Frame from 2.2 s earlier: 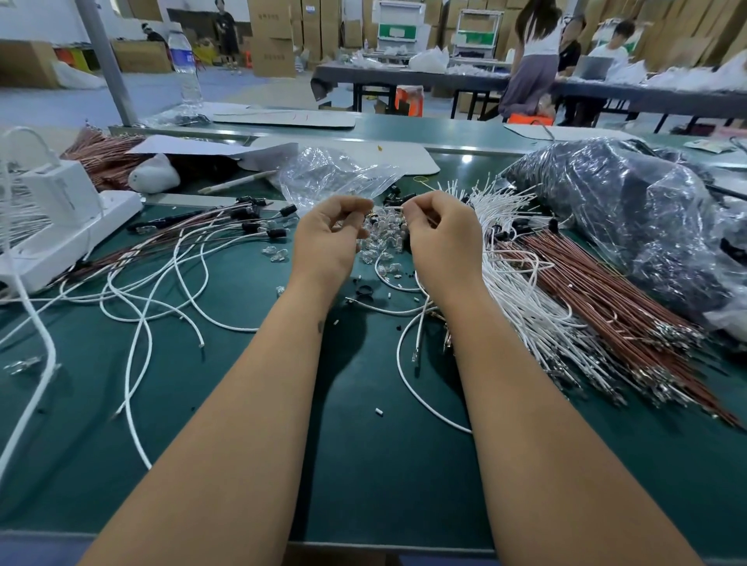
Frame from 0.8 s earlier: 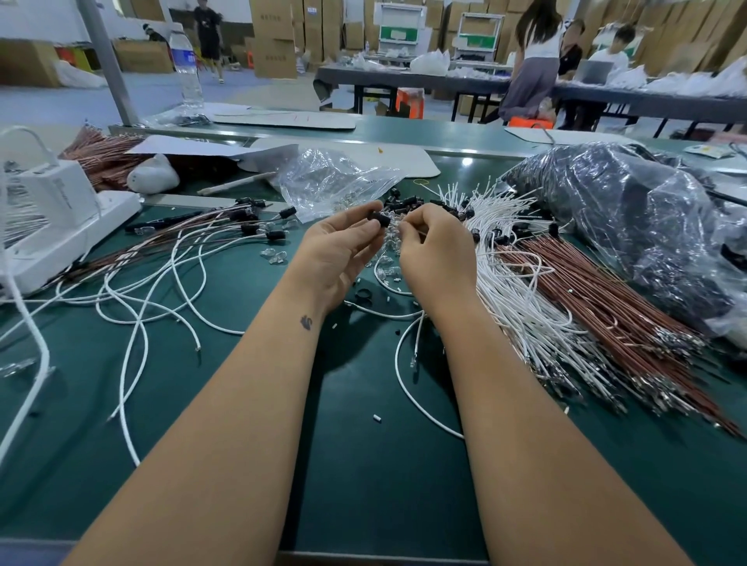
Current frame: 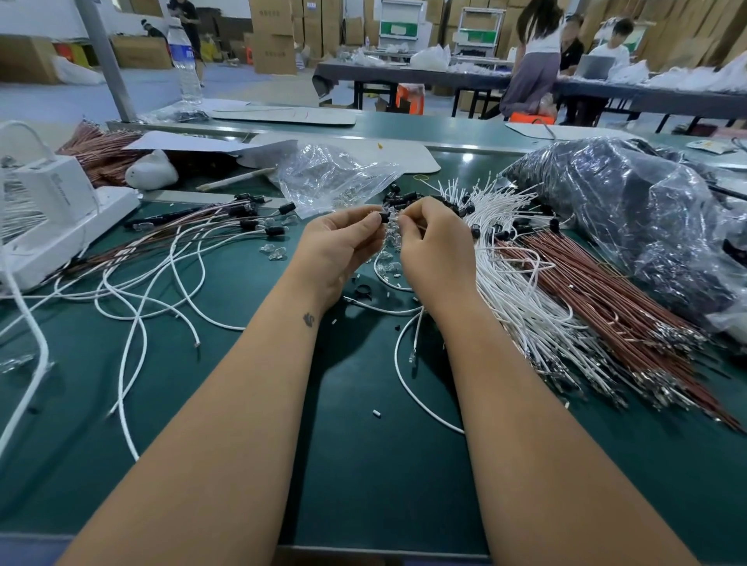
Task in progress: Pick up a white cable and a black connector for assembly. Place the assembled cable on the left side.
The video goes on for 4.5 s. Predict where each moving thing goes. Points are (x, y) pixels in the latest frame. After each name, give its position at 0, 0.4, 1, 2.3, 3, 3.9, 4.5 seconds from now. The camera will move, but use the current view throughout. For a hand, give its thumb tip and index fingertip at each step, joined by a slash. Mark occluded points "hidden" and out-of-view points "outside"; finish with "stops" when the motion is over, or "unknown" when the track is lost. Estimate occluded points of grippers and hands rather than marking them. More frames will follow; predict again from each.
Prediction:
black cylindrical connector: (383, 217) (387, 220) (383, 218) (398, 220) (399, 227) (378, 225) (387, 217)
white cable: hidden hidden (399, 215) (271, 270) (375, 222) (253, 259) (252, 266)
left hand: (377, 222)/(383, 215) (385, 232)/(389, 211) (375, 227)/(375, 206) (372, 216)/(392, 208) (351, 216)/(356, 224) (366, 218)/(369, 222) (372, 219)/(376, 220)
right hand: (402, 213)/(398, 223) (404, 214)/(398, 225) (407, 221)/(392, 208) (398, 221)/(398, 213) (400, 228)/(399, 225) (404, 222)/(398, 221) (413, 216)/(409, 212)

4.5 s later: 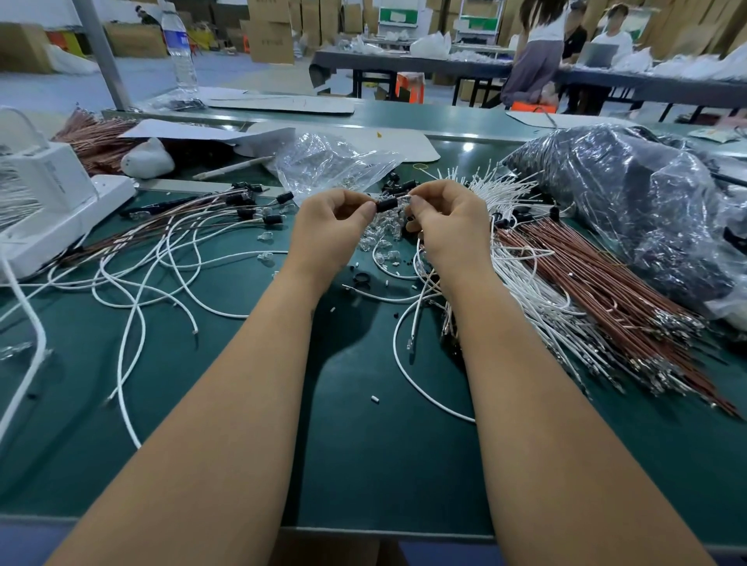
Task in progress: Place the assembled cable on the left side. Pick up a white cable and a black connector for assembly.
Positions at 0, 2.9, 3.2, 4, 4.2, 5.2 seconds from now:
black cylindrical connector: (386, 204) (398, 211) (369, 207) (376, 213) (379, 211) (406, 208)
white cable: (251, 253) (248, 268) (234, 278) (232, 277) (233, 277) (239, 261)
brown cable: hidden hidden hidden (408, 210) (402, 212) (374, 204)
left hand: (371, 206)/(375, 207) (384, 212)/(393, 212) (356, 206)/(361, 206) (364, 209)/(370, 216) (365, 209)/(372, 215) (344, 205)/(351, 201)
right hand: (412, 203)/(408, 198) (572, 176)/(565, 155) (426, 201)/(410, 190) (439, 207)/(418, 203) (431, 212)/(410, 206) (411, 209)/(407, 202)

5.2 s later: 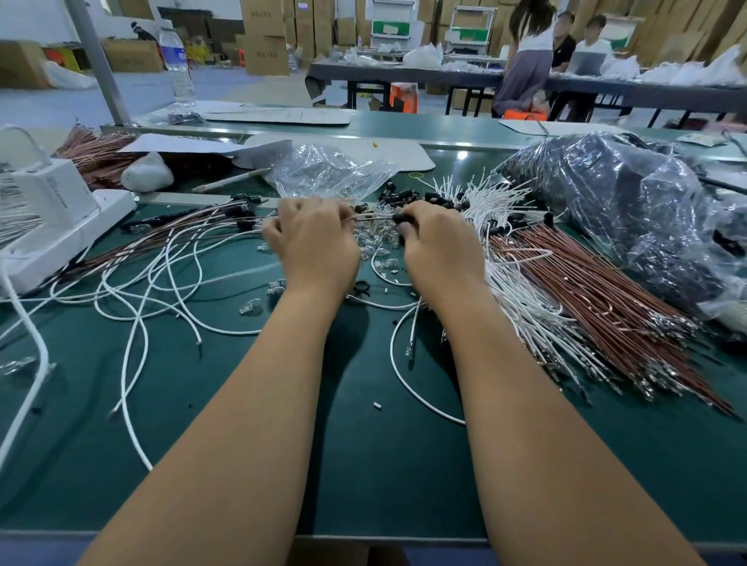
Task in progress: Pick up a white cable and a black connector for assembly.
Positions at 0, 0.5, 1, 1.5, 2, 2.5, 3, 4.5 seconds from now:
black cylindrical connector: (403, 218) (392, 222) (386, 225) (373, 221) (382, 220) stops
white cable: (239, 273) (241, 287) (242, 291) (238, 295) stops
brown cable: (371, 215) (368, 225) (277, 257) (269, 269) (272, 262) (270, 268) (273, 270) (270, 286)
left hand: (342, 217)/(349, 212) (368, 222)/(380, 212) (371, 225)/(384, 216) (358, 224)/(365, 216) (368, 224)/(371, 219) (364, 225)/(369, 228) (373, 225)/(374, 220) (375, 224)/(371, 224)
right hand: (407, 219)/(403, 212) (395, 221)/(390, 214) (386, 225)/(383, 217) (409, 208)/(406, 217) (412, 214)/(406, 213) (416, 212)/(408, 220) (416, 207)/(410, 219) (390, 224)/(391, 227)

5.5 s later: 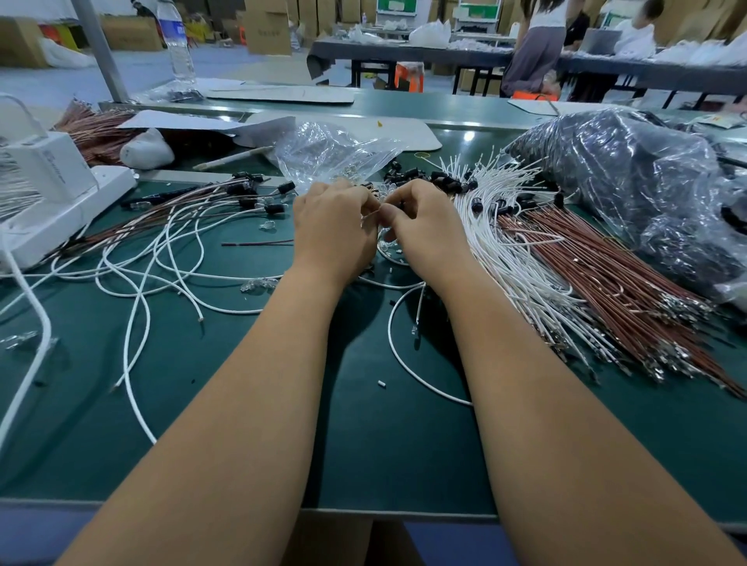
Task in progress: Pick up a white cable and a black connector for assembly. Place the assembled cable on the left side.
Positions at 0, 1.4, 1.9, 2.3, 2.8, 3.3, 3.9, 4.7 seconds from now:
black cylindrical connector: hidden (396, 178) (399, 185) (399, 182) (388, 193) stops
brown cable: (271, 243) (285, 230) (278, 257) (281, 239) (281, 246) (283, 247) (278, 252) (274, 248)
left hand: (378, 205)/(376, 203) (383, 190)/(378, 194) (385, 200)/(385, 206) (375, 204)/(377, 192) (372, 204)/(380, 194) (386, 207)/(390, 212) (380, 204)/(384, 215) (387, 207)/(386, 210)
right hand: (380, 208)/(384, 209) (383, 190)/(387, 185) (383, 194)/(386, 193) (387, 191)/(394, 189) (405, 182)/(402, 179) (408, 182)/(407, 181) (407, 201)/(399, 194) (385, 202)/(387, 190)

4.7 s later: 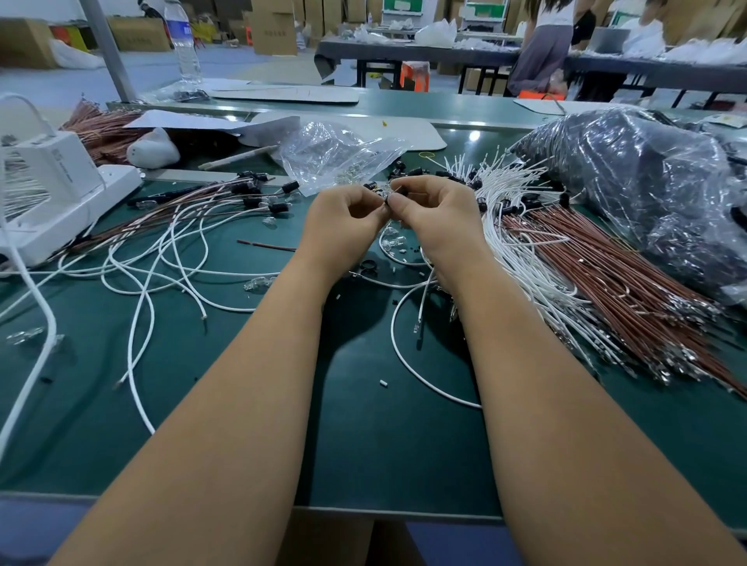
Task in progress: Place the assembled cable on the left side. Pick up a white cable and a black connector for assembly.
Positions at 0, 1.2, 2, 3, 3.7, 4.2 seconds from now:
brown cable: (278, 247) (284, 229) (269, 263) (266, 269) (263, 273) (258, 274)
left hand: (391, 206)/(390, 209) (381, 195)/(378, 198) (386, 203)/(386, 203) (377, 202)/(384, 208) (400, 209)/(389, 214) (378, 201)/(382, 189)
right hand: (389, 202)/(391, 189) (388, 195)/(391, 181) (411, 187)/(405, 183) (410, 186)/(407, 184) (392, 195)/(403, 184) (387, 193)/(398, 168)

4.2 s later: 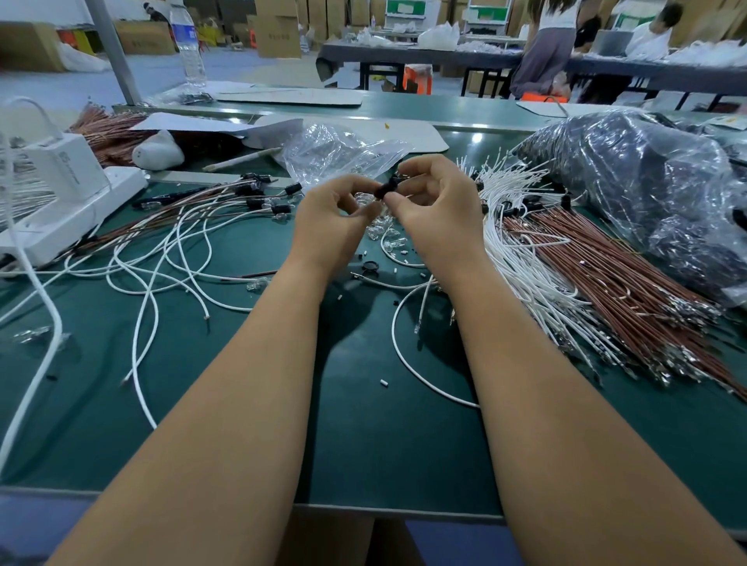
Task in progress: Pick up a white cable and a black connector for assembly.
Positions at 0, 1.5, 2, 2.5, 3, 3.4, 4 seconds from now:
black cylindrical connector: (386, 188) (385, 205) (394, 202) (394, 210) (400, 206) (402, 206) (395, 206)
brown cable: (260, 274) (275, 239) (279, 239) (275, 240) (283, 238) stops
left hand: (379, 203)/(383, 191) (367, 205)/(381, 220) (378, 202)/(383, 217) (380, 206)/(381, 220) (387, 201)/(389, 212) stops
right hand: (389, 194)/(400, 170) (405, 184)/(400, 193) (410, 186)/(412, 196) (404, 199)/(410, 213) (411, 195)/(416, 209) (415, 196)/(415, 206) (402, 197)/(413, 212)

